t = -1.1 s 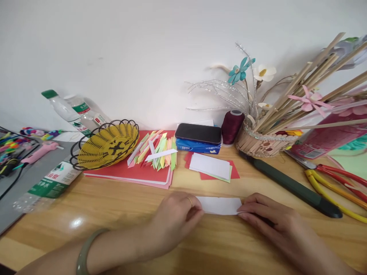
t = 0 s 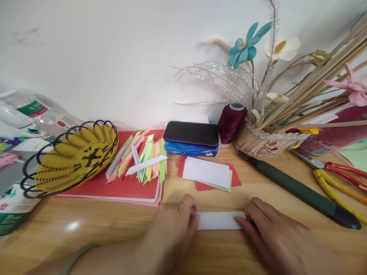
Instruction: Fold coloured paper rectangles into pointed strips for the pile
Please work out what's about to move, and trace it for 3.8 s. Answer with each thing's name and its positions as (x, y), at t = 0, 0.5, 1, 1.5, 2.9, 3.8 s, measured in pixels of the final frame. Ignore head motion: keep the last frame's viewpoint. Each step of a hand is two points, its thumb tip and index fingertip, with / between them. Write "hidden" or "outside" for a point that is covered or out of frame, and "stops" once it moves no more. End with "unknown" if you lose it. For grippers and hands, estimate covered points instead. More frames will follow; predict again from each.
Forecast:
white paper rectangle: (219, 221) (218, 220) (222, 222) (222, 221) (228, 222) (215, 226)
left hand: (190, 214)/(195, 215) (194, 220)/(193, 215) (192, 220)/(194, 226) (192, 216)/(194, 221) (213, 238)/(226, 228) (182, 241)/(198, 230)
right hand: (241, 217)/(246, 224) (243, 218)/(248, 229) (246, 221)/(252, 230) (245, 217)/(251, 228) (250, 214)/(257, 224) outside/(234, 232)

